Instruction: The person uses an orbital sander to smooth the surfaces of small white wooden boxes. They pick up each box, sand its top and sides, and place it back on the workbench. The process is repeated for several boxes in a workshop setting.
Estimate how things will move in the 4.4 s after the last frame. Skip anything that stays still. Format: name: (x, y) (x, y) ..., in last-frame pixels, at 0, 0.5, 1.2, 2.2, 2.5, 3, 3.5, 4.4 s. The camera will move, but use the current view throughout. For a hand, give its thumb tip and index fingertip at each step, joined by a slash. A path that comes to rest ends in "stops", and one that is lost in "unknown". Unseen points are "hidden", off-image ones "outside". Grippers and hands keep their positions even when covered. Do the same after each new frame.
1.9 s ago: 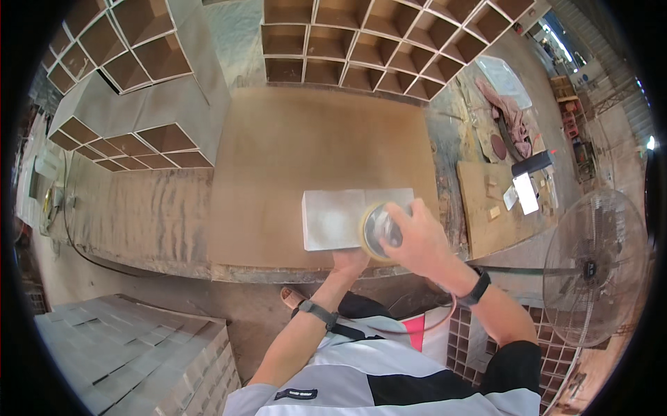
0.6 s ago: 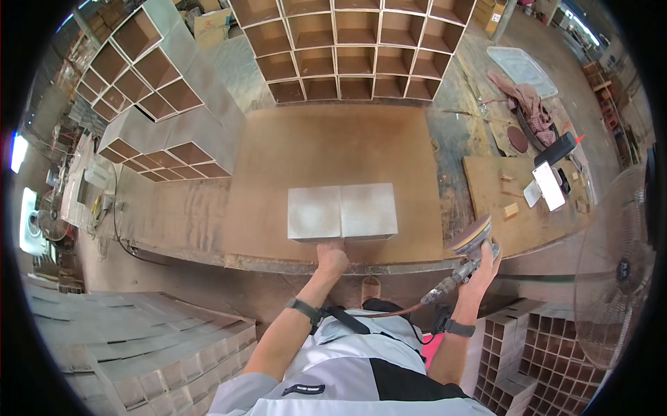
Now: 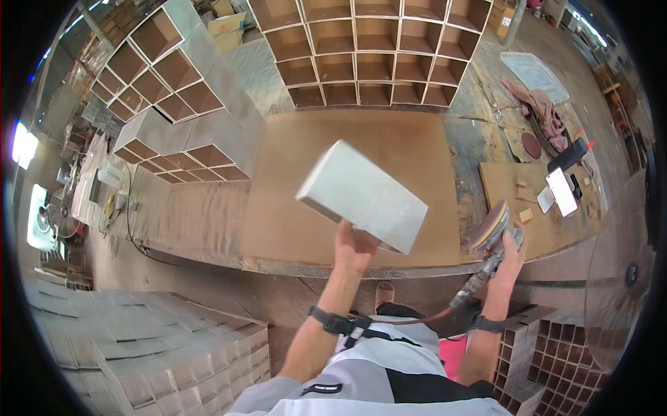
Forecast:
pneumatic orbital sander: (496, 234) (442, 186) (331, 190) (378, 223) (377, 222) (376, 237) (486, 243) (485, 257)
small white wooden box: (392, 214) (391, 228) (403, 239) (395, 233) (393, 233) (395, 217) (387, 225) (383, 218)
small white wooden box: (337, 183) (341, 207) (342, 218) (349, 210) (346, 209) (344, 208) (334, 205) (309, 198)
left hand: (351, 215)/(363, 206) (354, 250)/(353, 243) (375, 246)/(373, 227) (369, 242)/(370, 226) (369, 243)/(369, 226) (368, 237)/(367, 224) (359, 245)/(352, 225) (293, 226)/(298, 225)
right hand: (509, 232)/(516, 222) (442, 195)/(452, 158) (329, 196)/(330, 175) (384, 225)/(388, 199) (384, 224)/(388, 203) (380, 241)/(382, 218) (487, 247)/(503, 235) (492, 257)/(504, 245)

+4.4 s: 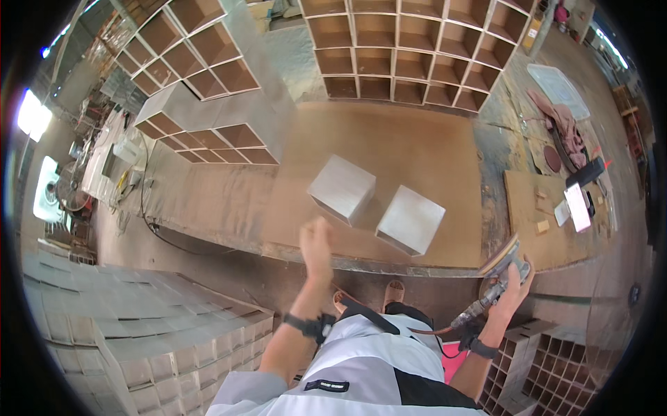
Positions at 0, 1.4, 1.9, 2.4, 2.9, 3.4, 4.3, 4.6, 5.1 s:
pneumatic orbital sander: (507, 265) (512, 236) (379, 201) (347, 201) (377, 186) (407, 211) (491, 208) (514, 259) (514, 233)
small white wooden box: (411, 220) (411, 220) (430, 234) (431, 244) (424, 235) (417, 234) (408, 225) (399, 216) (354, 207)
small white wooden box: (343, 189) (343, 189) (351, 205) (341, 214) (351, 206) (357, 207) (353, 206) (351, 198) (400, 231)
left hand: (323, 219)/(327, 219) (362, 241)/(340, 223) (388, 235)/(387, 224) (390, 244)/(391, 231) (388, 240)/(388, 226) (386, 242)/(386, 227) (379, 236)/(379, 221) (374, 232)/(372, 223) (363, 232)/(379, 231)
right hand: (514, 265)/(524, 255) (515, 243)/(527, 219) (385, 211)/(384, 174) (350, 204)/(345, 180) (380, 189)/(380, 163) (411, 215)/(411, 189) (491, 213)/(510, 192) (516, 260)/(531, 250) (519, 238)/(533, 218)

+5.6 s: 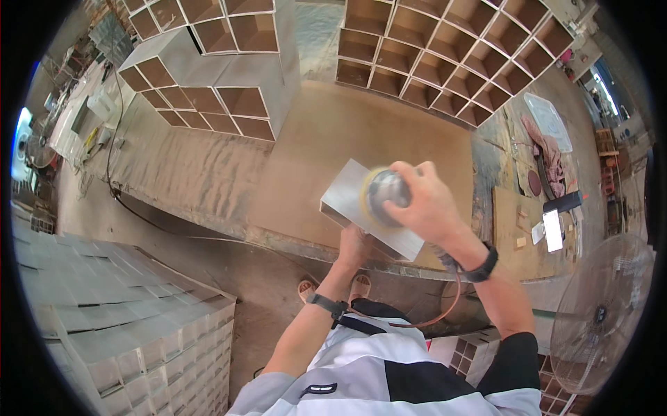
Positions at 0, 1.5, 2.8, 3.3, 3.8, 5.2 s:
pneumatic orbital sander: (387, 194) (422, 207) (495, 264) (486, 261) (482, 259) (473, 237)
small white wooden box: (347, 193) (358, 198) (345, 186) (347, 180) (353, 192) (353, 192)
left hand: (376, 233)/(375, 219) (376, 239)/(378, 223) (320, 192)/(316, 173) (328, 198)/(326, 187) (323, 237)/(323, 223) (446, 300)/(435, 285)
right hand: (391, 204)/(395, 170) (412, 226)/(419, 206) (502, 277)/(496, 265) (492, 279)/(482, 269) (494, 272)/(485, 261) (458, 279)/(442, 273)

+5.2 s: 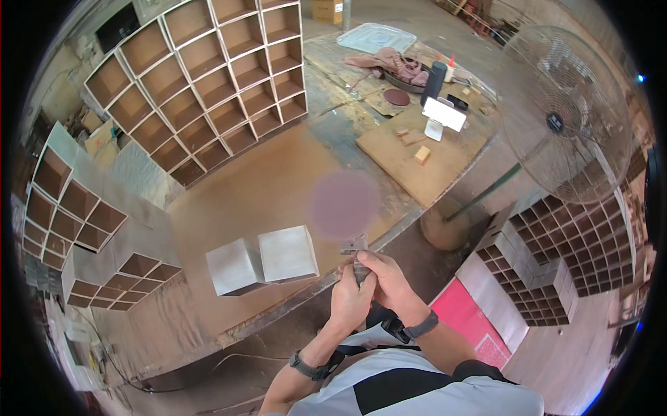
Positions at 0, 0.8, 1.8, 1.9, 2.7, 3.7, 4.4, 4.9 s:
pneumatic orbital sander: (346, 209) (354, 166) (363, 145) (363, 144) (350, 105) (349, 105) (346, 106) (345, 113)
left hand: (373, 274)/(360, 268) (377, 212)/(358, 206) (380, 236)/(367, 224) (378, 239)/(365, 227) (336, 310)/(327, 302) (344, 311)/(332, 310) (338, 312)/(330, 312) (338, 310)/(330, 312)
right hand: (362, 252)/(349, 258) (357, 186)/(356, 179) (363, 165)/(362, 164) (363, 163)/(362, 162) (351, 123)/(350, 122) (360, 118)/(359, 109) (359, 118)/(358, 107) (356, 124)/(357, 111)

